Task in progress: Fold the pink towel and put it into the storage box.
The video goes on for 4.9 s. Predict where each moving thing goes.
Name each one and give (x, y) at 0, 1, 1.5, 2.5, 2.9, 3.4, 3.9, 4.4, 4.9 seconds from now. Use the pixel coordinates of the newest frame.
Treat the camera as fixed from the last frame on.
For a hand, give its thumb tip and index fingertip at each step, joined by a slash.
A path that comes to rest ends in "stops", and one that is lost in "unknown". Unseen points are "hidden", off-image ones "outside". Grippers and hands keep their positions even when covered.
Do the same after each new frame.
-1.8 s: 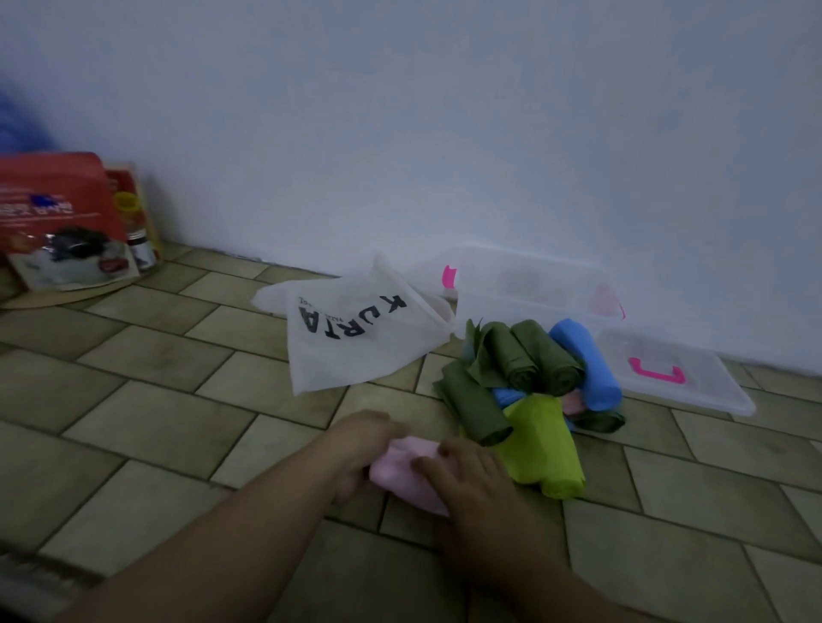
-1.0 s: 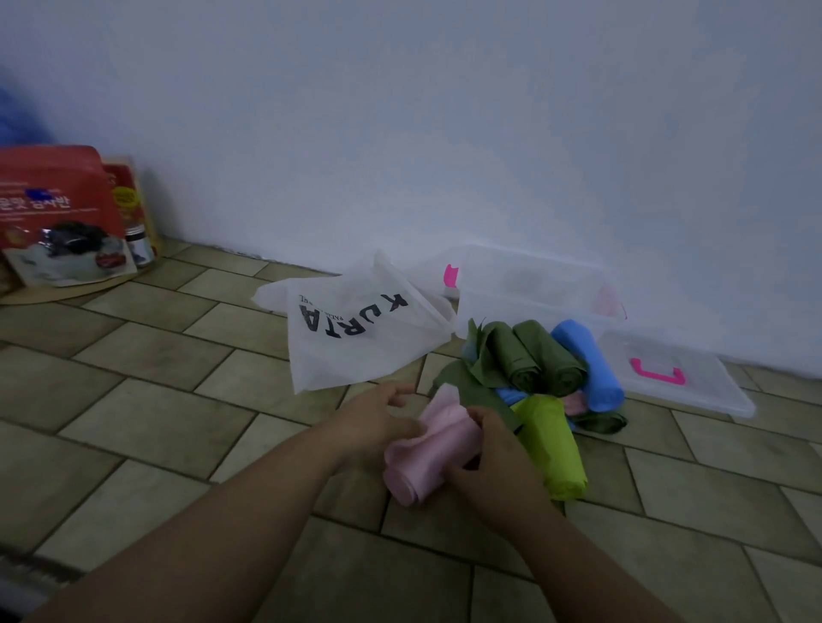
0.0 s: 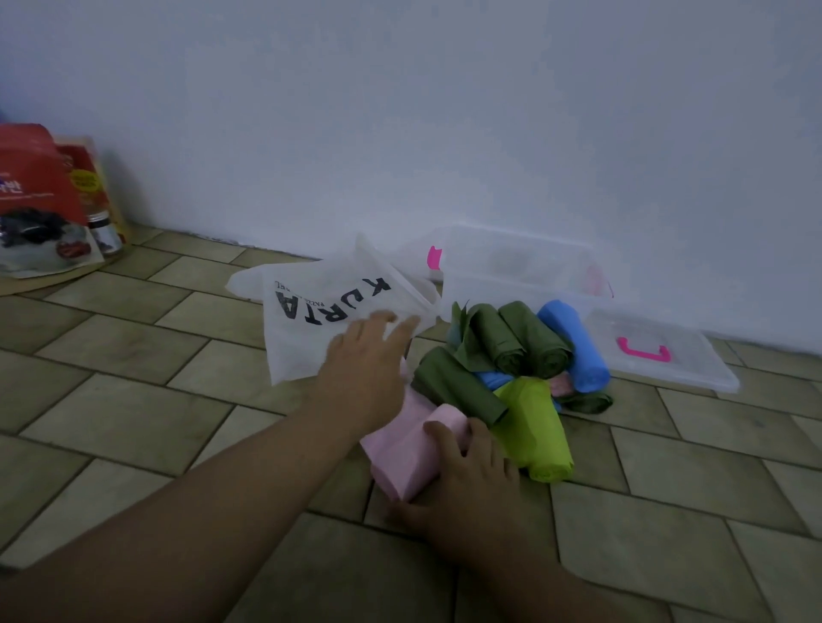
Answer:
pink towel: (414, 447) (410, 432) (404, 442) (407, 450) (417, 459) (405, 459) (404, 462) (412, 448) (400, 430)
left hand: (398, 370)/(408, 316) (408, 434)/(408, 379) (406, 435)/(409, 381) (420, 473)/(422, 407) (415, 469)/(414, 454) (424, 486)/(417, 446) (402, 470)/(406, 440) (425, 475)/(410, 428) (386, 411)/(366, 356)
right hand: (385, 502)/(427, 422) (401, 506)/(441, 445) (452, 476)/(426, 447) (425, 489)/(421, 450) (446, 470)/(436, 450) (447, 480)/(431, 453) (425, 465)/(413, 444) (422, 471)/(411, 445) (416, 437)/(422, 422)

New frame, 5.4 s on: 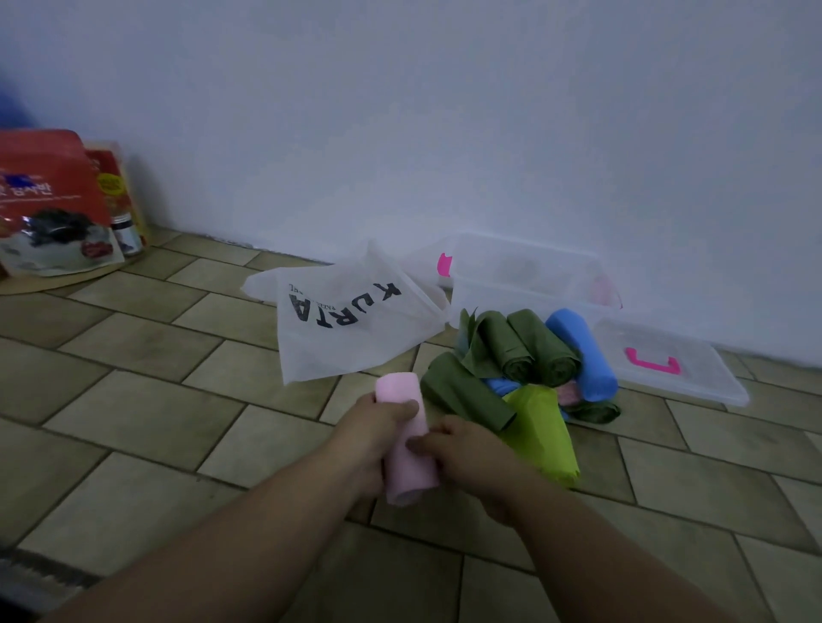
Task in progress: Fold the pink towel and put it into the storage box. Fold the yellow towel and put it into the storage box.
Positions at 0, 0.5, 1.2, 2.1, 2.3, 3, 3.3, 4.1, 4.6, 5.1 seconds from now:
pink towel: (406, 439) (480, 258) (470, 272) (480, 278) stops
yellow towel: (542, 433) (542, 433) (542, 433) (526, 437) (515, 458) (483, 465) (460, 412) (448, 417) (460, 466) (466, 461)
dark green towel: (466, 393) (466, 393) (466, 393) (469, 373) (448, 365) (421, 355) stops
left hand: (416, 407)/(403, 399) (485, 229)/(470, 221) (474, 273)/(453, 239) (482, 428)/(499, 393) (486, 418)/(494, 406) (494, 396)/(478, 390) (469, 404)/(460, 351) (452, 368)/(450, 381) (444, 419)/(469, 411) (434, 448)/(464, 417)
right hand: (406, 440)/(414, 445) (480, 267)/(496, 257) (477, 292)/(480, 298) (526, 435)/(548, 416) (519, 463)/(520, 422) (521, 469)/(517, 428) (508, 409)/(491, 373) (475, 433)/(461, 392) (444, 519)/(482, 404) (460, 512)/(497, 417)

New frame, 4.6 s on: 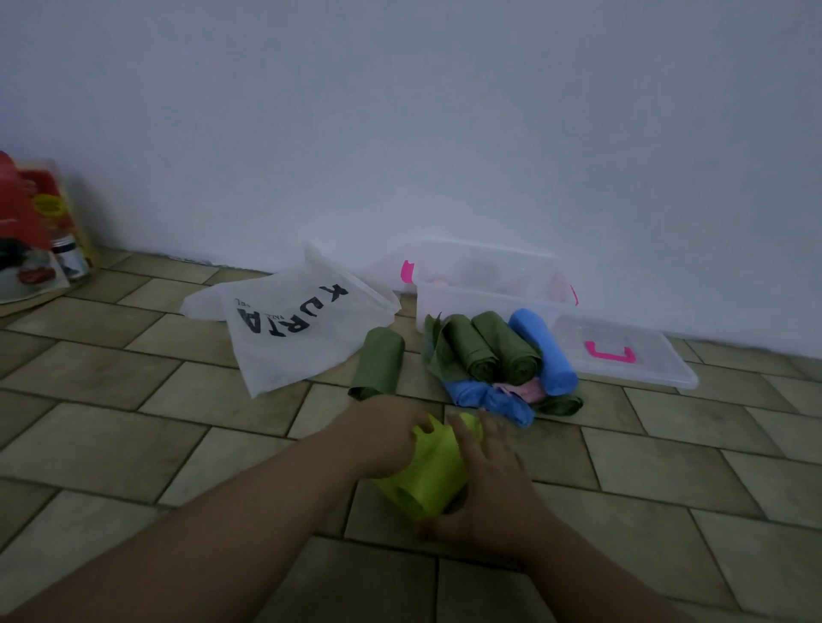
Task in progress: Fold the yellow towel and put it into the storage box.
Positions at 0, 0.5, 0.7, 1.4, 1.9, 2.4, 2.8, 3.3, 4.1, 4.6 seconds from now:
yellow towel: (432, 470) (438, 464) (439, 472) (430, 484) (435, 474) (438, 483) (439, 471) (430, 459) (433, 468) (494, 246)
left hand: (412, 425)/(437, 415) (406, 455)/(434, 421) (409, 460)/(432, 422) (406, 457)/(436, 424) (431, 526)/(428, 479) (433, 527)/(429, 484) (435, 507)/(432, 462) (429, 461)/(410, 463) (450, 431)/(435, 421) (448, 259)/(423, 247)
right hand: (416, 525)/(449, 407) (431, 516)/(463, 418) (426, 532)/(459, 438) (483, 486)/(442, 473) (457, 509)/(443, 463) (446, 483)/(448, 479) (449, 462)/(455, 471) (440, 460)/(440, 443) (438, 451)/(446, 442) (501, 243)/(503, 239)

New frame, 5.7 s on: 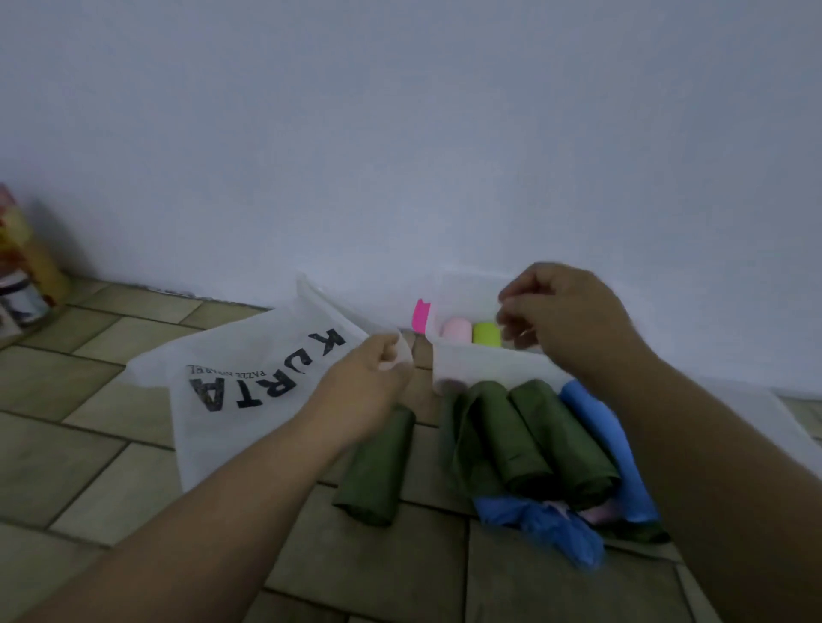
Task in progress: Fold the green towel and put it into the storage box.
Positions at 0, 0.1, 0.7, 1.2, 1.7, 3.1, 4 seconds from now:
dark green towel: (378, 466) (384, 462) (402, 547) (416, 593) (412, 608) (405, 587) (509, 341)
left hand: (408, 356)/(400, 325) (398, 435)/(398, 410) (410, 545)/(426, 551) (419, 585)/(388, 527) (404, 552)/(409, 486) (412, 559)/(435, 512) (470, 378)/(452, 300)
right hand: (511, 305)/(501, 304) (440, 440)/(426, 437) (393, 595)/(399, 561) outside/(424, 591) outside/(387, 598) (434, 607)/(402, 536) (519, 358)/(522, 356)

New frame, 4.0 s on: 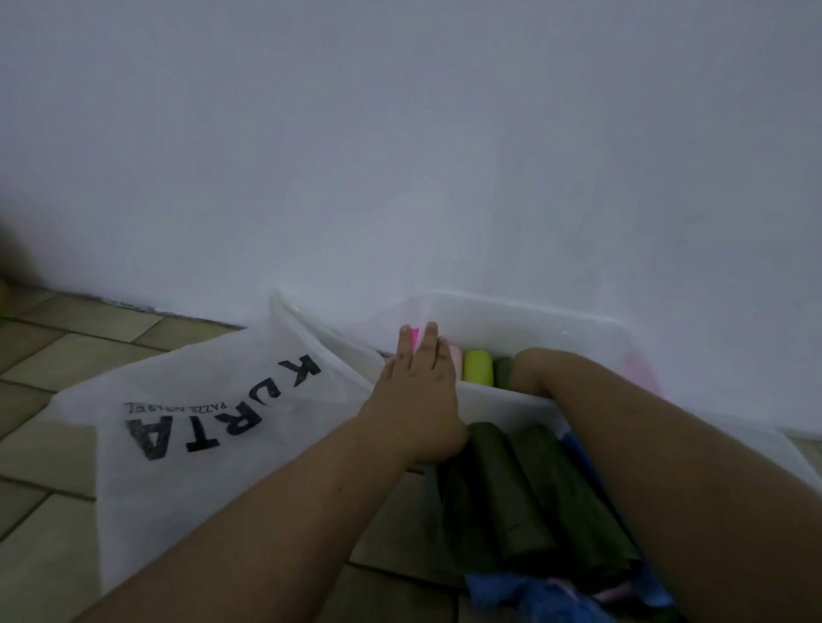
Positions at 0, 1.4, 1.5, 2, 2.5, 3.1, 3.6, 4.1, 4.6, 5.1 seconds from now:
dark green towel: (503, 371) (478, 443) stops
dark green towel: (501, 498) outside outside outside outside outside outside outside outside outside
left hand: (462, 419)/(442, 328) outside outside outside/(249, 529) outside/(384, 611) outside/(385, 598) outside/(384, 587) outside/(384, 581) outside outside
right hand: (516, 394)/(518, 389) outside outside outside outside outside outside outside outside outside

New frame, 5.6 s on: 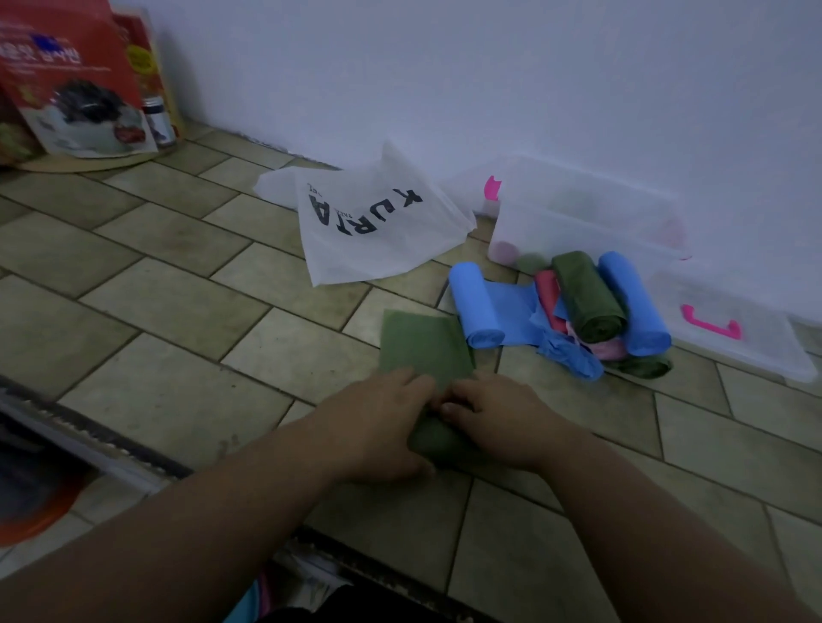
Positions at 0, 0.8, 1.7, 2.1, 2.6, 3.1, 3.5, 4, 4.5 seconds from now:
dark green towel: (434, 385) (438, 405) (436, 417) (440, 414) (434, 431) (433, 419) (456, 401) (467, 357) (629, 215)
left hand: (442, 462)/(436, 403) (430, 459)/(427, 396) (439, 427)/(442, 369) (431, 397)/(429, 397) (432, 387)/(438, 395) (428, 396)/(414, 404) (436, 347)/(405, 323) (495, 310)/(468, 275) (543, 197)/(508, 167)
right hand: (437, 401)/(436, 400) (458, 388)/(462, 396) (464, 437)/(447, 396) (473, 426)/(453, 399) (451, 456)/(415, 393) (442, 424)/(451, 391) (453, 385)/(471, 380) (475, 348)/(477, 340) (638, 211)/(658, 203)

